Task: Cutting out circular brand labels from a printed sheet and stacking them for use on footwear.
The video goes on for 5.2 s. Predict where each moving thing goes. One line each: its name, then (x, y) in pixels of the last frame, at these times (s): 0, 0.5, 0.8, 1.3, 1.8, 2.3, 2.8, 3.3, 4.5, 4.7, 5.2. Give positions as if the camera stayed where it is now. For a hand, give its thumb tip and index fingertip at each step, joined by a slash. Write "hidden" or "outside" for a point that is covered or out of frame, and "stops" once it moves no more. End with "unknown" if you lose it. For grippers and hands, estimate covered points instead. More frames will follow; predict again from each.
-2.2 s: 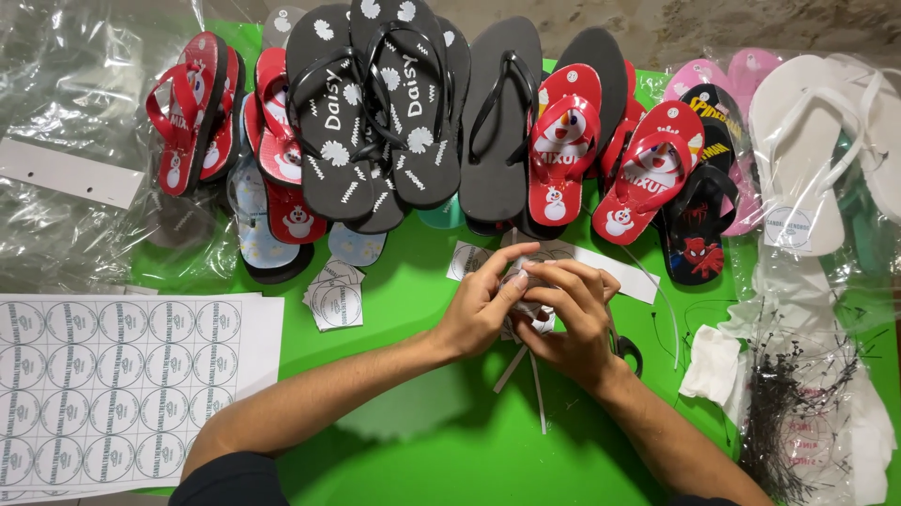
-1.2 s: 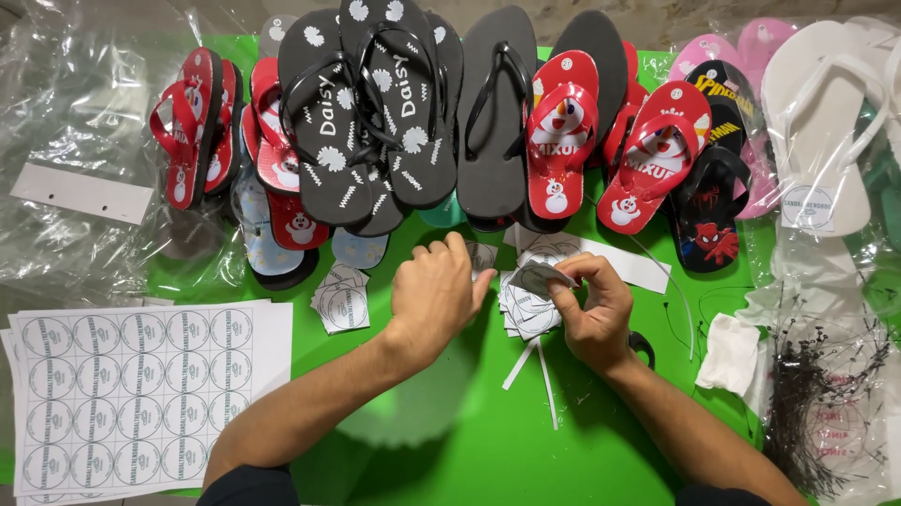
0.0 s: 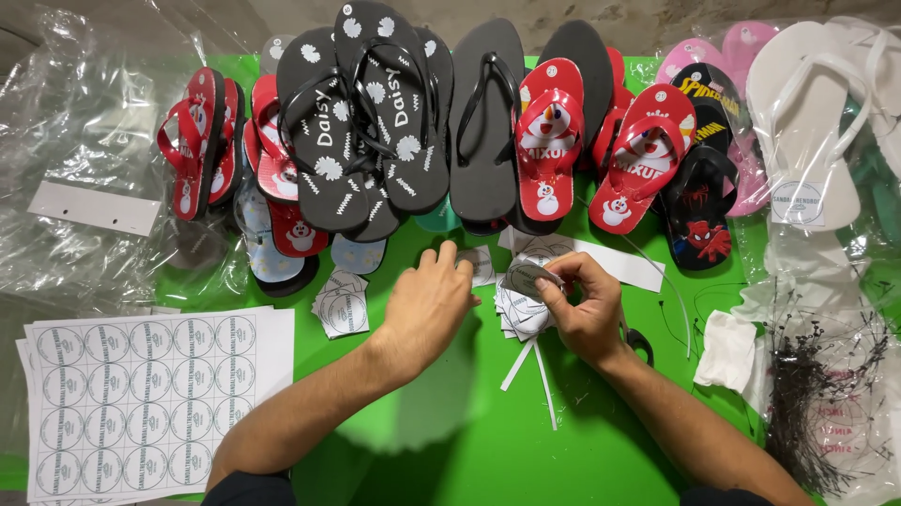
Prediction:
stack of cut paper labels: (531, 278) (530, 278) (531, 275) (534, 266) (521, 272) (514, 283) (517, 287) (516, 290) (495, 274) (487, 270) (481, 268)
cut paper label: (479, 264) (478, 266) (479, 273) (511, 280) hidden hidden hidden hidden hidden hidden hidden
left hand: (472, 308)/(454, 279) (467, 297)/(448, 257) (462, 292)/(451, 262) (495, 302)/(500, 262) (505, 289)/(506, 270) (510, 300)/(512, 301) (522, 321)/(533, 315) (511, 313)/(540, 312) (502, 283)/(512, 293) (500, 253)/(505, 290) (491, 253)/(502, 284)
right hand: (542, 278)/(549, 280) (540, 279)/(549, 280) (540, 277)/(547, 279) (540, 265)/(548, 263) (553, 282)/(527, 279) (524, 291)/(533, 262) (527, 288)/(527, 264) (532, 277)/(534, 270) (534, 290)/(531, 258) (521, 293)/(529, 254) (524, 291)/(535, 252)

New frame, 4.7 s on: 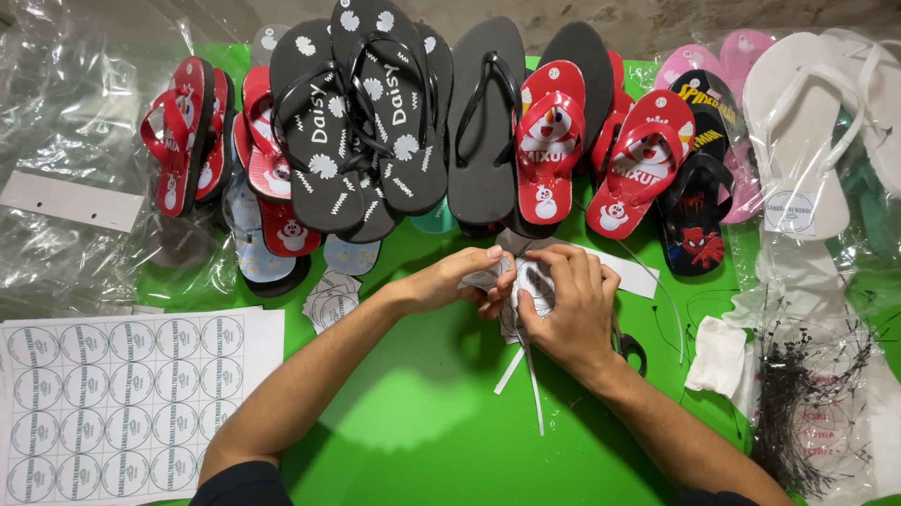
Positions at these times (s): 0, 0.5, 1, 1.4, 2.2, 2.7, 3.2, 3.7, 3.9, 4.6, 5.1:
stack of cut paper labels: (489, 270) (482, 267) (473, 259) (467, 266) (522, 302) (477, 252) (471, 260) (467, 258) (470, 255) (491, 281) (487, 279)
left hand: (502, 253)/(506, 290) (493, 252)/(502, 284) (479, 240)/(498, 270) (495, 262)/(491, 278) (531, 306)/(552, 298) (495, 270)/(518, 254) (470, 296)/(498, 261) (484, 255)/(496, 262) (495, 257)/(499, 265) (525, 302)/(516, 283) (515, 278)/(513, 283)
right hand: (520, 293)/(530, 254) (524, 291)/(536, 252) (548, 275)/(548, 256) (535, 307)/(546, 308) (527, 321)/(532, 329) (527, 283)/(542, 247) (521, 288)/(542, 244) (533, 281)/(547, 249) (540, 275)/(572, 243) (550, 273)/(583, 249) (507, 304)/(530, 254)

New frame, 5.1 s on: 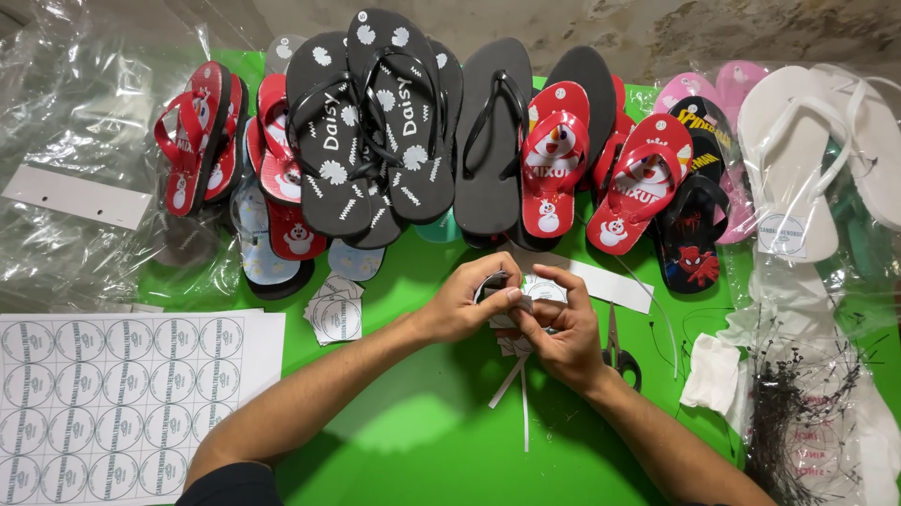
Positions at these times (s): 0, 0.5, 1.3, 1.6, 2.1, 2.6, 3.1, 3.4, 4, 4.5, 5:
stack of cut paper labels: (491, 288) (501, 290) (495, 282) (508, 319) (501, 311) (497, 314) (493, 309) (493, 309) (477, 275) (473, 274) (483, 273)
cut paper label: hidden hidden hidden hidden hidden hidden hidden hidden hidden (539, 300) (525, 275)
left hand: (519, 288)/(516, 293) (523, 290)/(530, 286) (513, 266)/(524, 294) (534, 298)/(539, 343) (523, 310)/(526, 320) (513, 282)/(533, 320) (520, 297)/(547, 317) (520, 305)/(539, 319) (502, 268)/(502, 281) (498, 258)/(498, 276) (496, 252)/(504, 269)
right hand: (510, 314)/(533, 265) (522, 306)/(529, 292) (532, 298)/(524, 294) (517, 314)/(527, 305) (486, 335)/(521, 308) (486, 337)/(507, 318) (498, 325)/(499, 320) (500, 324)/(497, 317) (550, 313)/(542, 280) (552, 308)/(554, 301) (560, 304)/(543, 268)

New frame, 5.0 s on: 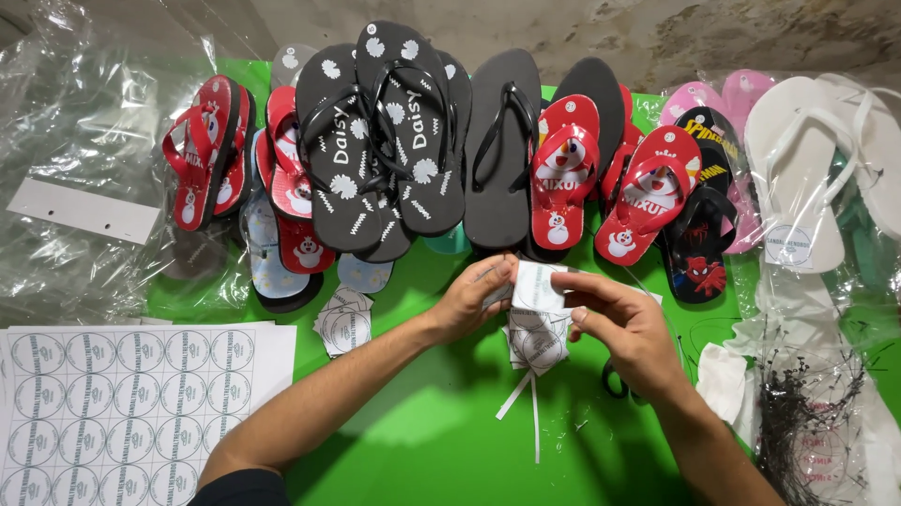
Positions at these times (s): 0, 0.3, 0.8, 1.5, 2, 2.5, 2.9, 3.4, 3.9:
stack of cut paper labels: (496, 284) (497, 286) (504, 300) (497, 277) (509, 297) (503, 293) (501, 293) (505, 296) (512, 299)
cut paper label: (539, 287) (504, 293) hidden hidden hidden hidden hidden hidden hidden
cut paper label: hidden hidden (592, 281) (592, 281) (592, 281) (581, 305) (575, 319) (548, 298) (519, 301)
left hand: (509, 263)/(516, 280) (501, 283)/(528, 274) (526, 297)/(533, 297) (517, 269)/(528, 274) (531, 289)/(538, 300) (518, 296)/(527, 300) (518, 293)/(529, 296) (518, 268)/(537, 280) (525, 275)/(549, 279)
right hand: (575, 315)/(557, 280) (533, 366)/(520, 293) (593, 388)/(548, 371) outside (604, 347)/(591, 370) (547, 321)/(546, 288) (549, 327)/(558, 318) (550, 314)/(554, 283) (545, 310)/(556, 292)

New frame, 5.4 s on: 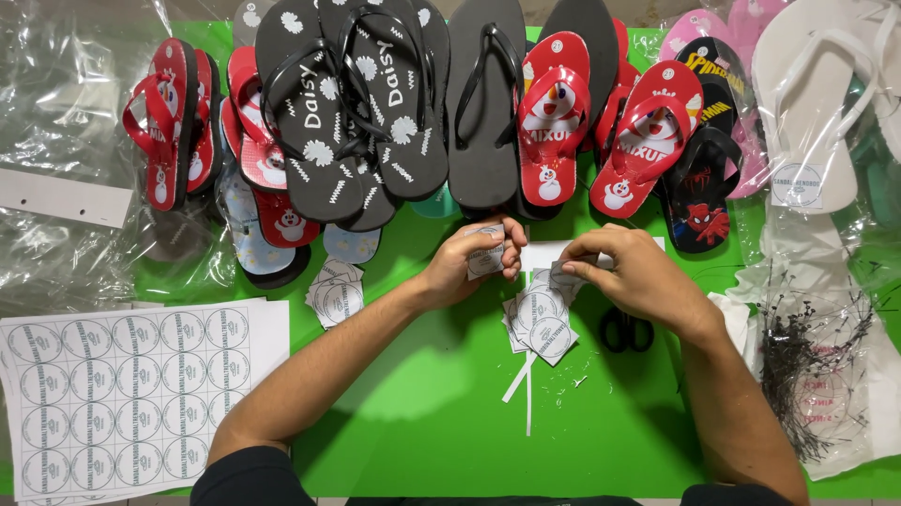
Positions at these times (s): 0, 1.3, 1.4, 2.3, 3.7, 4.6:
stack of cut paper labels: (486, 250) (492, 254) (491, 256) (493, 259) (499, 266) (500, 251)
cut paper label: (566, 275) (520, 251) (517, 258) hidden hidden hidden
cut paper label: hidden hidden hidden (538, 315) (535, 268) (513, 249)
left hand: (503, 239)/(524, 238) (519, 271)/(529, 232) (516, 288)/(531, 232) (514, 240)/(538, 225) (514, 231)/(535, 253) (513, 237)/(529, 228)
right hand: (566, 270)/(565, 264) (530, 254)/(534, 253) (532, 252)/(538, 254) (543, 353)/(543, 314) (554, 264)/(548, 252) (549, 303)/(526, 232)

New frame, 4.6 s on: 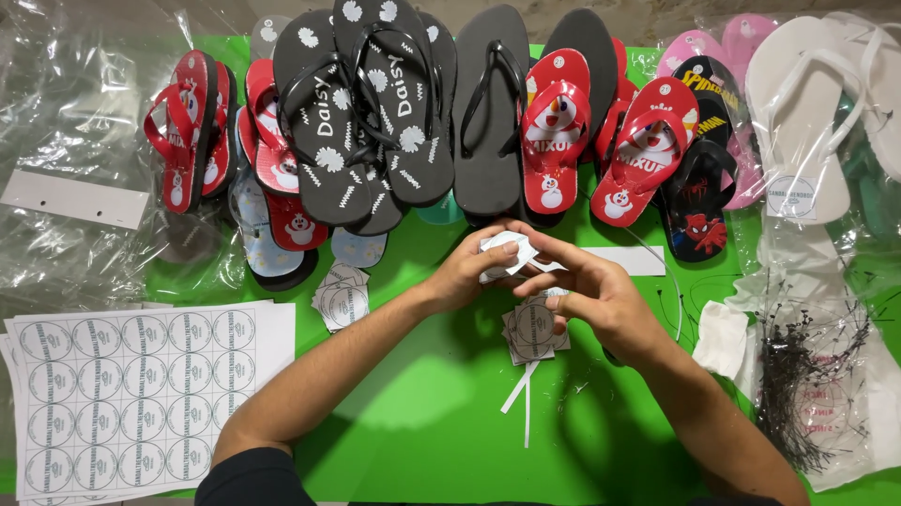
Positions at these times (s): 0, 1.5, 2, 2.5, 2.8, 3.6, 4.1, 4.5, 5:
stack of cut paper labels: (503, 256) (497, 259) (509, 266) (507, 264) (505, 258) (495, 246) (500, 261) (508, 278) (515, 285)
cut paper label: hidden (533, 301) (551, 267) (549, 252) (547, 268) hidden hidden hidden hidden
cut paper label: hidden hidden hidden hidden hidden (541, 337) (543, 337) (525, 285) hidden
left hand: (515, 242)/(531, 234) (509, 225)/(529, 240) (517, 232)/(543, 247) (517, 235)/(545, 244) (506, 223)/(536, 238) (514, 237)/(532, 222) (506, 268)/(530, 248) (521, 260)/(550, 262) (522, 255)/(553, 248)
right hand: (550, 304)/(528, 236) (532, 303)/(537, 265) (541, 270)/(548, 250) (563, 241)/(555, 236) (562, 252)/(563, 238) (539, 356)/(538, 328) (533, 344)/(531, 338) (531, 288)/(518, 277) (502, 302)/(531, 267)

